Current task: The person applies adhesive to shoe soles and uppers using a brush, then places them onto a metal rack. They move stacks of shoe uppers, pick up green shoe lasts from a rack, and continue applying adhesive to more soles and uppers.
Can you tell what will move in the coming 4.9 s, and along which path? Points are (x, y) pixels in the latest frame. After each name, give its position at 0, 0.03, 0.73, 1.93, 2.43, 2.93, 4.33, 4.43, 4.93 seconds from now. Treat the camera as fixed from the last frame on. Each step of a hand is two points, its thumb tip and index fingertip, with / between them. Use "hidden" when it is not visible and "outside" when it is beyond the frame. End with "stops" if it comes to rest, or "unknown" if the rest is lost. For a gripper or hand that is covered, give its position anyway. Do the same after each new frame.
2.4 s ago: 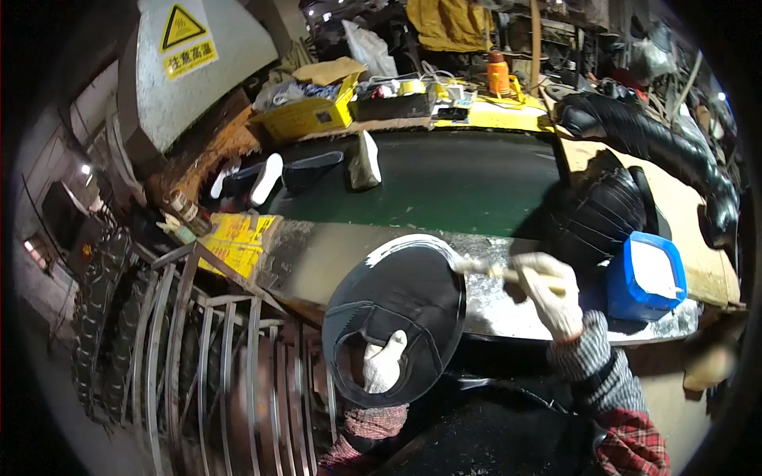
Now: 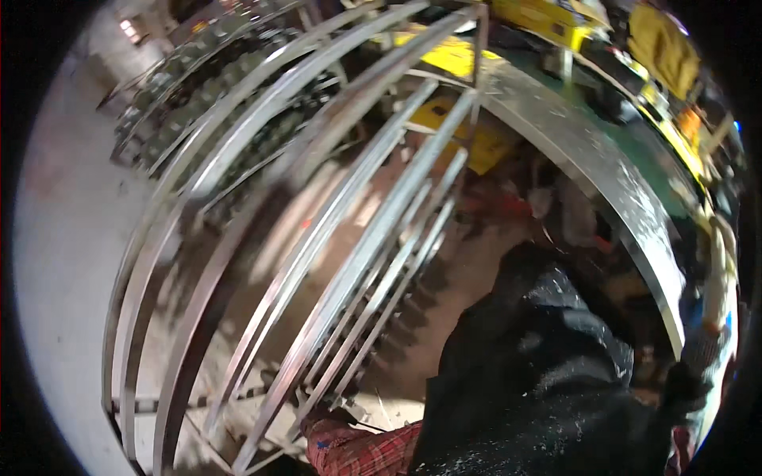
wooden-handled glue brush: hidden hidden (737, 307) (672, 251) (683, 269) (662, 285) (685, 218) (704, 241) hidden
green shoe last with white sole: hidden hidden (449, 245) (559, 250) (566, 247) (567, 247) (556, 130) (558, 70) (558, 70)
left hand: (321, 372)/(321, 375) (321, 367)/(322, 370) (454, 258)/(480, 269) (583, 226)/(603, 240) (583, 228)/(604, 249) (580, 218)/(612, 244) (593, 117)/(595, 135) (598, 114)/(609, 135) (696, 204)/(689, 207)

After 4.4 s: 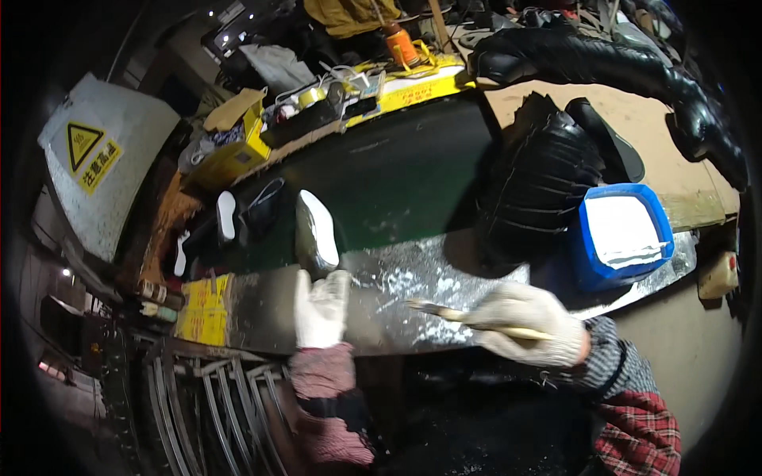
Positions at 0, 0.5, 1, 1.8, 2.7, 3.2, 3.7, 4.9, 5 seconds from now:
wooden-handled glue brush: (467, 318) (675, 229) (657, 275) (333, 317) (474, 304) (506, 302) (367, 311) (345, 334) (350, 333)
black shoe upper: hidden (467, 245) (360, 351) (394, 333) (359, 340) (314, 193) stops
left hand: (297, 273)/(325, 269) (448, 221)/(446, 230) (350, 388)/(373, 383) (385, 347)/(381, 327) (364, 359)/(364, 342) (319, 243)/(338, 237) (384, 435)/(383, 439) (359, 431)/(373, 421) (355, 438)/(371, 426)
right hand: (481, 341)/(470, 320) (679, 237)/(680, 223) (667, 275)/(666, 275) (347, 342)/(337, 307) (488, 326)/(477, 301) (531, 320)/(526, 299) (385, 345)/(370, 336) (359, 374)/(341, 357) (365, 372)/(346, 355)

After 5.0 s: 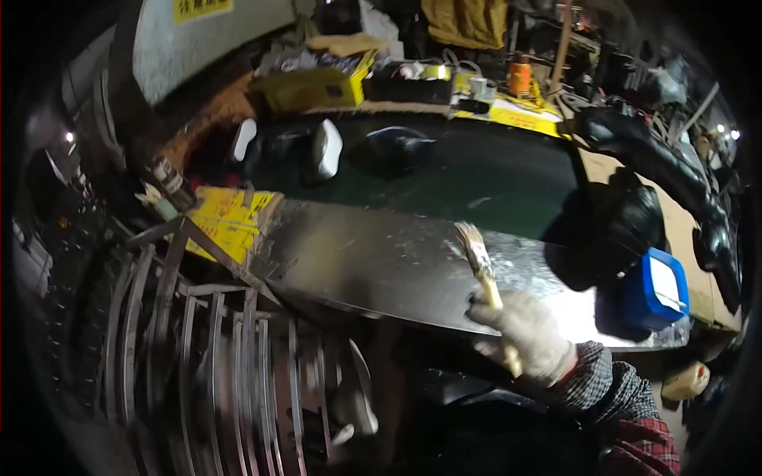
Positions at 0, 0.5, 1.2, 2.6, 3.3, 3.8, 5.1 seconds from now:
wooden-handled glue brush: (491, 290) (693, 289) (561, 277) (560, 317) (648, 323) (681, 288) (522, 401)
green shoe last with white sole: (357, 387) (550, 331) (505, 349) (496, 347) (448, 160) stops
black shoe upper: hidden hidden hidden hidden hidden (422, 228) (478, 282)
left hand: (348, 427)/(370, 417) (497, 361)/(514, 339) (436, 366)/(494, 377) (429, 365)/(480, 373) (501, 232)/(524, 264) (440, 254)/(448, 235) (489, 325)/(486, 312)
right hand: (485, 340)/(483, 313) (695, 281)/(690, 282) (567, 294)/(558, 283) (574, 336)/(569, 316) (651, 340)/(654, 326) (683, 288)/(682, 288) (530, 421)/(525, 388)

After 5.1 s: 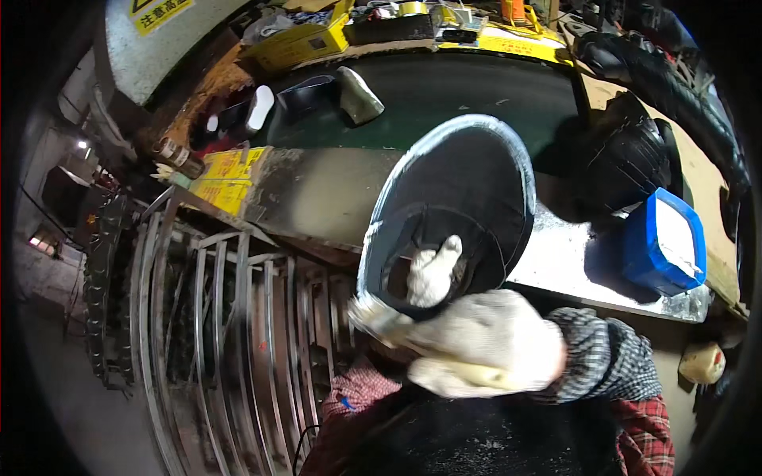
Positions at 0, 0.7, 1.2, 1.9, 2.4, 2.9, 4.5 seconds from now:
wooden-handled glue brush: (417, 345) (569, 230) (559, 254) (444, 225) (444, 241) (400, 219) (508, 187)
black shoe upper: (448, 217) (409, 240) (399, 82) stops
green shoe last with white sole: hidden hidden hidden hidden hidden (361, 336) (450, 284)
left hand: (439, 261)/(438, 246) (425, 234)/(425, 227) (407, 143)/(428, 149) (381, 373)/(377, 368) (378, 345)/(374, 342) (348, 349)/(364, 344) (399, 304)/(447, 302)
right hand: (430, 372)/(420, 331) (586, 257)/(585, 242) (571, 274)/(572, 253) (434, 279)/(414, 253) (410, 283)/(416, 250) (393, 271)/(387, 244) (499, 217)/(503, 208)

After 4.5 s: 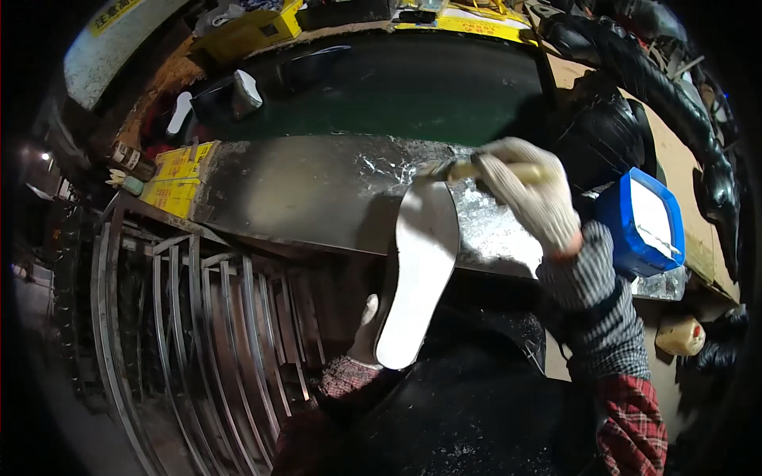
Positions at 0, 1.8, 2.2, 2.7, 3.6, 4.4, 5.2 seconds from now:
wooden-handled glue brush: (482, 169) (517, 267) (658, 271) (689, 239) (452, 178) (562, 292) (533, 271)
green shoe last with white sole: (417, 271) (338, 209) (275, 80) stops
black shoe upper: hidden hidden hidden (417, 150) (344, 255) (398, 208) (331, 192)
left hand: (364, 295)/(415, 292) (309, 235)/(360, 251) (423, 133)/(461, 165) (395, 134)/(429, 132) (353, 276)/(338, 243) (394, 232)/(411, 232) (339, 196)/(335, 177)
right hand: (472, 201)/(476, 192) (529, 289)/(528, 263) (663, 302)/(667, 283) (690, 238)/(690, 235) (469, 191)/(460, 176) (562, 318)/(550, 298) (544, 302)/(549, 272)

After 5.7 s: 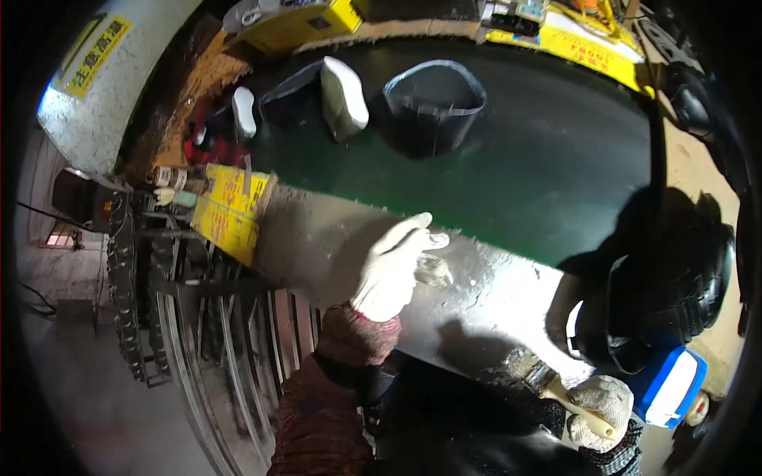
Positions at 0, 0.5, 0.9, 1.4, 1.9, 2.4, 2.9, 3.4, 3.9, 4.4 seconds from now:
wooden-handled glue brush: (562, 397) (501, 412) (493, 426) (422, 324) (466, 343) (393, 314) hidden (667, 437) (518, 423) (501, 440)
green shoe last with white sole: hidden hidden hidden hidden hidden (358, 350) (446, 402) (452, 382) (466, 369) (472, 380)
left hand: (420, 238)/(427, 222) (288, 421)/(275, 419) (277, 410)/(273, 416) (346, 390)/(340, 383) (374, 357)/(376, 358) (347, 366)/(366, 357) (405, 428)/(451, 404) (418, 400)/(462, 409) (425, 379)/(471, 399) (428, 384)/(466, 394)
right hand: (562, 423)/(573, 401) (511, 436)/(518, 420) (506, 452)/(513, 433) (437, 349)/(416, 335) (476, 361)/(456, 345) (403, 359)/(396, 345) unknown

